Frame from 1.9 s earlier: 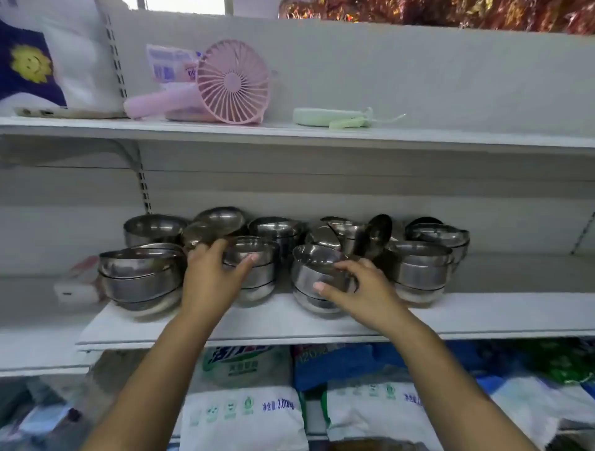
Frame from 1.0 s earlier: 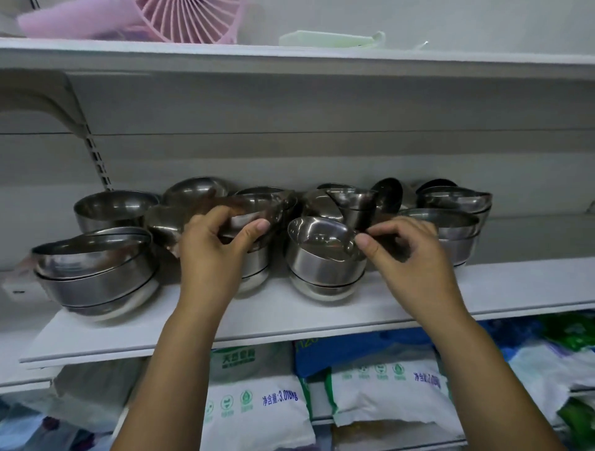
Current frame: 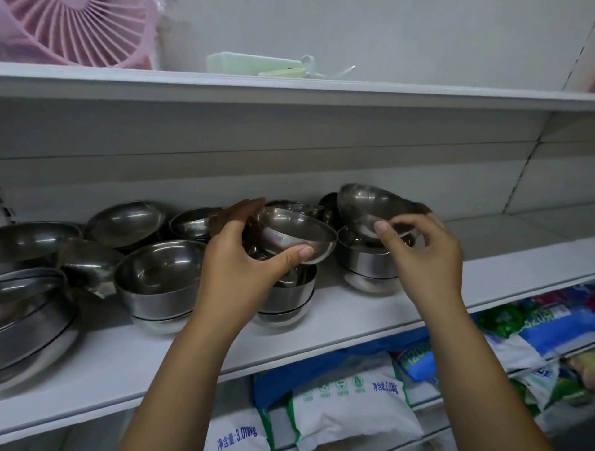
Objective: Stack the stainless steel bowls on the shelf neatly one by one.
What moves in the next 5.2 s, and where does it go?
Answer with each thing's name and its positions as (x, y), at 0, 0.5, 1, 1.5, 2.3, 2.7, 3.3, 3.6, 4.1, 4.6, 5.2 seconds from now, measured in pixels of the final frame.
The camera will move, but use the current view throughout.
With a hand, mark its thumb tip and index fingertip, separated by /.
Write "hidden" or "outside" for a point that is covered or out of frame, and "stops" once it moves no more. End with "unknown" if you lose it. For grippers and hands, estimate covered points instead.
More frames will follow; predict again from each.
shallow steel bowl: (293, 235) (323, 242) (409, 241) (488, 246) (484, 264) (479, 264) (493, 267) (489, 269) (487, 268) (491, 263) (483, 264)
shallow steel bowl: (379, 210) (331, 212) (411, 209) (486, 224) (481, 243) (477, 243) (492, 255) (488, 256) (488, 256) (491, 252) (484, 252)
shallow steel bowl: (399, 209) (399, 209) (399, 209) (399, 209) (408, 209) (446, 195) (476, 237) (481, 236) (476, 236) (477, 234) (471, 233)
left hand: (312, 250)/(269, 198) (347, 256)/(292, 178) (383, 227)/(368, 191) (432, 220)/(402, 202) (408, 211)/(397, 209) (441, 199)/(443, 197) (461, 245)/(469, 240) (460, 229)/(471, 220) (395, 200)/(381, 191) (381, 195)/(372, 193) (379, 192)/(377, 189)
right hand: (377, 225)/(384, 226) (362, 232)/(365, 195) (440, 220)/(431, 190) (497, 243)/(498, 214) (489, 269)/(480, 226) (491, 269)/(473, 224) (496, 265)/(489, 216) (488, 267)/(490, 220) (485, 265)/(487, 219) (483, 265)/(493, 221) (479, 264)/(485, 221)

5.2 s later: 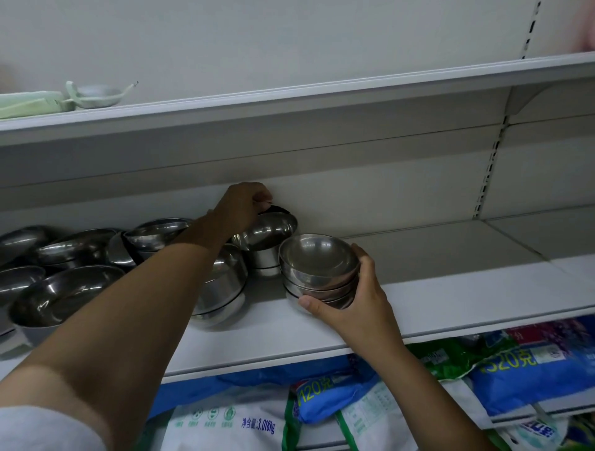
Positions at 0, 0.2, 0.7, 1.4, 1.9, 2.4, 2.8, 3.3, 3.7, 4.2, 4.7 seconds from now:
shallow steel bowl: (318, 301) (318, 302) (331, 297) (341, 293) (349, 295) (346, 299) (336, 297) (315, 304) (309, 305) (303, 305) (303, 307)
shallow steel bowl: (319, 287) (319, 287) (331, 283) (341, 279) (348, 280) (346, 285) (337, 283) (318, 288) (312, 290) (308, 290) (307, 293)
shallow steel bowl: (319, 260) (319, 260) (331, 256) (341, 252) (347, 264) (347, 270) (337, 268) (318, 272) (313, 275) (308, 276) (307, 279)
shallow steel bowl: (273, 210) (273, 208) (276, 200) (276, 167) (342, 227) (346, 243) (339, 245) (327, 252) (324, 255) (320, 254) (320, 261)
shallow steel bowl: (160, 232) (160, 232) (160, 232) (160, 232) (160, 232) (160, 232) (160, 232) (174, 234) (172, 231) (214, 204) (283, 221)
left hand: (264, 206)/(265, 202) (260, 201)/(265, 202) (258, 189)/(264, 180) (244, 171)/(255, 170) (298, 217)/(302, 215) (303, 238)/(312, 244) (256, 233)/(261, 236) (177, 223)/(172, 223) (171, 233)/(172, 234) (204, 219)/(200, 210) (280, 242)/(277, 236)
right hand: (300, 304)/(345, 245) (300, 303)/(347, 245) (308, 297)/(367, 245) (316, 290)/(374, 241) (340, 301)/(368, 241) (355, 272)/(369, 240) (314, 278)/(361, 240) (288, 279)/(358, 247) (284, 282)/(355, 253) (279, 289)/(355, 249) (313, 272)/(346, 248)

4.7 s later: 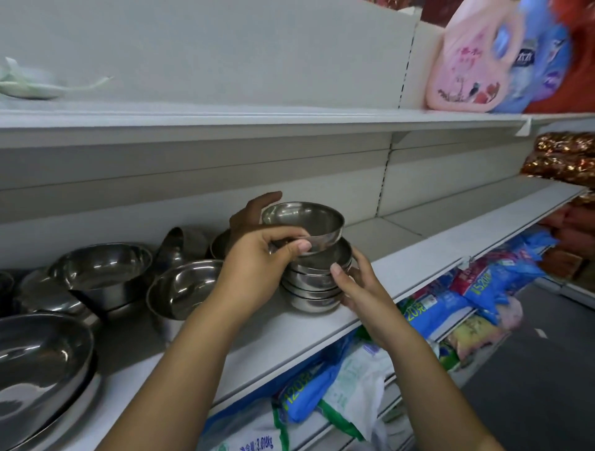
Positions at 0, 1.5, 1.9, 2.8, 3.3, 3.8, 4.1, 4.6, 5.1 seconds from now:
shallow steel bowl: (313, 301) (314, 303) (315, 304) (465, 271) (568, 259) (569, 213) (549, 202) (525, 190) (517, 188)
shallow steel bowl: (314, 288) (314, 291) (315, 292) (468, 259) (573, 248) (573, 205) (553, 195) (527, 184) (519, 183)
shallow steel bowl: (315, 275) (314, 279) (315, 280) (470, 248) (576, 238) (577, 198) (556, 189) (529, 179) (521, 178)
shallow steel bowl: (318, 259) (314, 266) (316, 265) (473, 236) (581, 228) (580, 190) (559, 181) (531, 173) (523, 173)
shallow steel bowl: (301, 225) (315, 245) (316, 242) (476, 214) (586, 209) (585, 175) (563, 169) (531, 163) (524, 164)
left hand: (307, 243)/(310, 237) (306, 257)/(290, 231) (307, 257)/(296, 239) (475, 242)/(437, 199) (586, 228)/(541, 194) (578, 191)/(555, 165) (562, 182)/(538, 160) (537, 173)/(509, 158) (526, 176)/(507, 160)
right hand: (326, 267)/(335, 244) (325, 287)/(342, 257) (310, 310)/(336, 255) (477, 274)/(477, 233) (583, 257)/(589, 223) (578, 212)/(586, 191) (559, 200)/(563, 181) (533, 190)/(532, 172) (526, 188)/(522, 171)

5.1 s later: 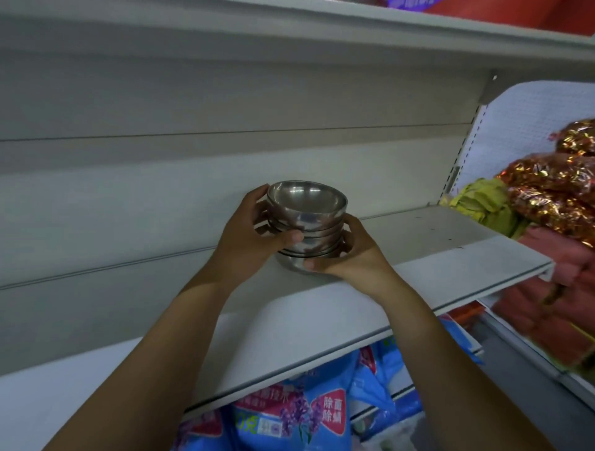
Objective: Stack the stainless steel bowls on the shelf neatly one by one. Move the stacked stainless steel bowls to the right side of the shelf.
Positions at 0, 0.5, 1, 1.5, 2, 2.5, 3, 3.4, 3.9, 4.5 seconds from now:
shallow steel bowl: (307, 261) (295, 250) (292, 246) (293, 245) (288, 242) (288, 242) (288, 242) hidden hidden hidden
shallow steel bowl: (307, 249) (296, 239) (293, 237) (294, 236) (290, 232) (290, 232) (290, 232) hidden hidden hidden
shallow steel bowl: (307, 240) (296, 231) (294, 229) (294, 228) (291, 223) (291, 223) (291, 223) hidden hidden hidden
shallow steel bowl: (307, 228) (297, 222) (295, 220) (296, 219) (292, 213) (292, 213) (292, 213) hidden hidden hidden
shallow steel bowl: (307, 204) (297, 198) (296, 197) (297, 196) (295, 196) (295, 196) (295, 196) hidden hidden hidden
left hand: (300, 239)/(274, 189) (295, 229)/(267, 189) (292, 226)/(265, 194) (281, 215)/(263, 193) (261, 228)/(249, 202) (54, 353)/(67, 297) unknown
right hand: (309, 269)/(325, 218) (294, 259)/(313, 207) (297, 253)/(317, 204) (296, 250)/(319, 201) (302, 258)/(322, 218) (212, 336)/(252, 275) outside unknown

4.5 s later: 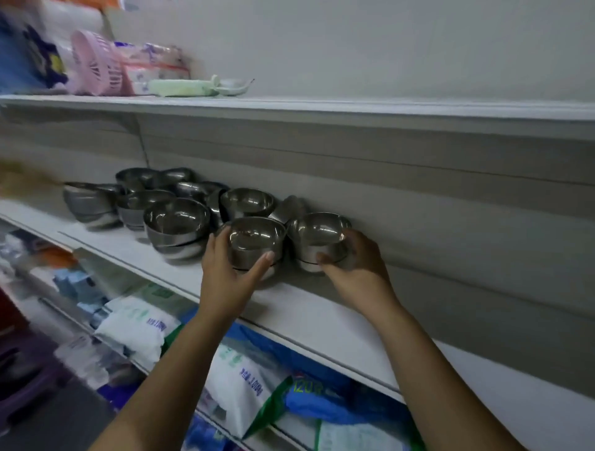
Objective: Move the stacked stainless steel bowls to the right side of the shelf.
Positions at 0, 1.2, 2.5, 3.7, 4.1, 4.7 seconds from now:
deep straight-sided steel bowl: (254, 242) (263, 282) (272, 279) stops
deep straight-sided steel bowl: (319, 236) (365, 224) (293, 251) (295, 254) stops
deep straight-sided steel bowl: (289, 210) (289, 210) (289, 210) (289, 210) (289, 210) (293, 223)
left hand: (271, 251)/(235, 224) (251, 308)/(245, 274) (273, 289)/(256, 249) (266, 215)/(261, 230) (283, 216)/(269, 212) (281, 218)/(266, 222)
right hand: (319, 257)/(337, 229) (365, 245)/(370, 249) (292, 262)/(308, 239) (262, 290)/(318, 243) (257, 288)/(326, 244) (257, 287)/(325, 240)

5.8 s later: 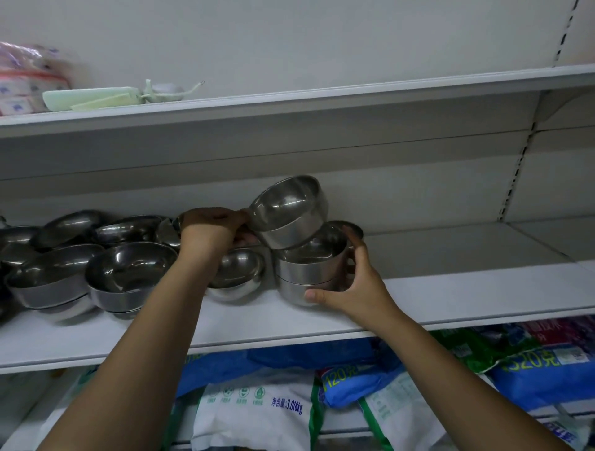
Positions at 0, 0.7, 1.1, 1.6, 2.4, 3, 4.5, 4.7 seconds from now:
deep straight-sided steel bowl: (288, 212) (309, 231) (311, 227) (311, 224) (314, 227) (313, 224) (321, 237) (319, 236)
deep straight-sided steel bowl: (204, 227) (204, 227) (204, 227) (204, 227) (212, 228) (210, 228) (298, 209) (297, 208)
left hand: (248, 213)/(249, 222) (284, 241)/(280, 234) (278, 251)/(275, 248) (271, 242)/(274, 254) (223, 226)/(217, 224) (229, 229)/(221, 230) (315, 226)/(282, 187) (314, 234)/(281, 192)
right hand: (305, 298)/(338, 228) (307, 298)/(341, 228) (309, 271)/(339, 214) (307, 257)/(328, 218) (305, 272)/(330, 220) (302, 270)/(331, 217) (299, 284)/(332, 215) (299, 283)/(332, 214)

